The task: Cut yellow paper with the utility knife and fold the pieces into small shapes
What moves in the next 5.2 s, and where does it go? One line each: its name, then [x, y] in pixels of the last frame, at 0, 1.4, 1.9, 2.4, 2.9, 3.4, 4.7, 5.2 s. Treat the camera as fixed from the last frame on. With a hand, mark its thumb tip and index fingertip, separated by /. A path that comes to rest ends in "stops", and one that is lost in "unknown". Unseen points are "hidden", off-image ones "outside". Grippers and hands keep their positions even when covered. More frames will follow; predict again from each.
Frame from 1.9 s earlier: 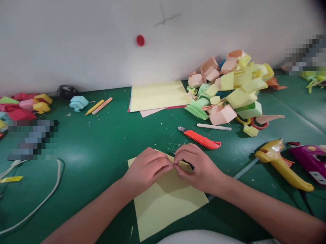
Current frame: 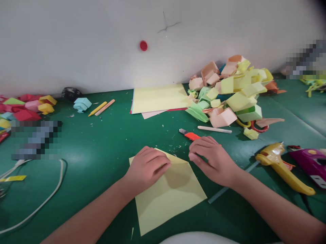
large yellow paper sheet: [168, 191] [182, 177] [181, 178] [178, 183] [177, 183] [175, 182] [171, 173] [168, 162]
small yellow paper square: hidden [157, 151] [162, 151] [163, 152] [163, 151] [162, 151] [152, 143] [153, 145]
left hand: [169, 163]/[170, 165] [143, 137]/[143, 140] [159, 152]/[159, 141] [156, 156]/[161, 152] [155, 155]/[160, 148] [157, 156]/[163, 150] [153, 151]/[153, 140] [148, 150]/[159, 143]
right hand: [191, 154]/[193, 161] [194, 144]/[193, 148] [193, 144]/[192, 147] [191, 157]/[184, 141] [191, 157]/[185, 139] [181, 197]/[165, 178] [176, 207]/[159, 179] [174, 180]/[165, 167]

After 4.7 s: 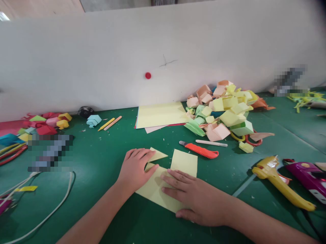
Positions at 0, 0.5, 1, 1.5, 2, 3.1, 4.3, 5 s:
large yellow paper sheet: [172, 184] [169, 173] [172, 185] stops
small yellow paper square: [155, 156] [156, 157] [170, 175] [173, 165] [173, 168] [174, 175] [172, 179] [171, 181]
left hand: [155, 164]/[156, 153] [152, 162]/[161, 155] [163, 176]/[176, 173] [166, 185]/[156, 148] [175, 184]/[165, 156] [162, 169]/[162, 171] [160, 171]/[169, 175] [168, 182]/[171, 179]
right hand: [177, 220]/[161, 191] [175, 193]/[167, 179] [182, 180]/[175, 159] [181, 170]/[180, 149] [177, 178]/[178, 151] [183, 167]/[178, 166] [185, 176]/[173, 179] [181, 186]/[173, 187]

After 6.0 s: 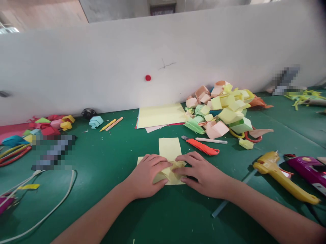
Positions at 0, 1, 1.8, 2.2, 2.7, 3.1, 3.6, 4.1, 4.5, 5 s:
left hand: [168, 181]/[172, 166] [168, 179]/[171, 166] [169, 179]/[171, 166] [169, 178]/[172, 166] [168, 178]/[172, 166] [168, 177]/[172, 166] [165, 174]/[170, 169] [158, 166]/[157, 173] [152, 159]/[148, 170] [160, 169]/[162, 166]
right hand: [183, 179]/[175, 175] [183, 185]/[171, 175] stops

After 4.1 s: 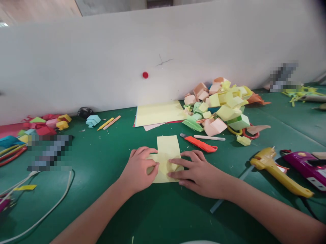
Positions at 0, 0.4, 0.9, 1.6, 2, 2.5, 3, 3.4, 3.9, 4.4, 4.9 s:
small yellow paper square: [167, 166] [166, 166] [166, 166] [173, 167] [173, 166] [179, 181] [179, 184] [180, 187] [182, 189] [181, 186] [179, 182]
left hand: [156, 164]/[155, 170] [150, 157]/[147, 168] [158, 167]/[161, 163] [166, 167]/[166, 158] [167, 167]/[167, 172] [171, 174]/[169, 182] [170, 176]/[170, 183] [171, 179]/[170, 185] [172, 181]/[172, 188] [172, 179]/[171, 184] [172, 175]/[170, 179]
right hand: [181, 181]/[170, 177] [181, 181]/[169, 177] [182, 181]/[169, 177] [181, 166]/[174, 155] [178, 174]/[172, 161] [180, 167]/[184, 176] [180, 167]/[178, 172] [180, 166]/[185, 174] [182, 166]/[183, 173] [181, 161]/[183, 166] [180, 162]/[181, 167]

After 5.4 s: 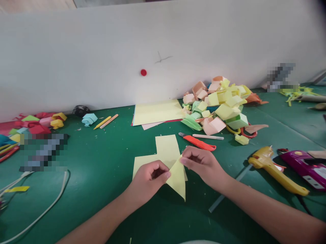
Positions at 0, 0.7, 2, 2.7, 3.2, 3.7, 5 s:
small yellow paper square: [177, 178] [174, 171] [169, 161] [169, 164] [167, 159] [164, 160] [173, 149]
left hand: [171, 173]/[169, 178] [166, 167]/[164, 174] [159, 160]/[158, 167] [164, 165]/[159, 174] [160, 165]/[156, 168] [172, 176]/[175, 174] [159, 162]/[161, 151]
right hand: [181, 158]/[186, 165] [177, 161]/[184, 169] [175, 175]/[181, 178] [177, 176]/[182, 179] [181, 168]/[185, 176] [180, 172]/[183, 180] [186, 156]/[192, 162]

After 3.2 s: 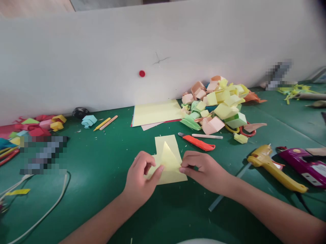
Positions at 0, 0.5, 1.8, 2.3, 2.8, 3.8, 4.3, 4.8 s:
small yellow paper square: [167, 159] [164, 160] [173, 149] [168, 154] [166, 153] [170, 163] [168, 168] [166, 168]
left hand: [160, 165]/[156, 168] [172, 176]/[175, 174] [159, 162]/[160, 152] [159, 161]/[159, 168] [159, 161]/[157, 170] [166, 170]/[165, 178] [158, 171]/[156, 178] [156, 169]/[155, 177]
right hand: [181, 168]/[185, 175] [179, 172]/[183, 180] [186, 156]/[191, 162] [180, 168]/[182, 171] [181, 166]/[184, 171] [180, 172]/[171, 163] [174, 192]/[164, 179] [174, 191]/[162, 179]

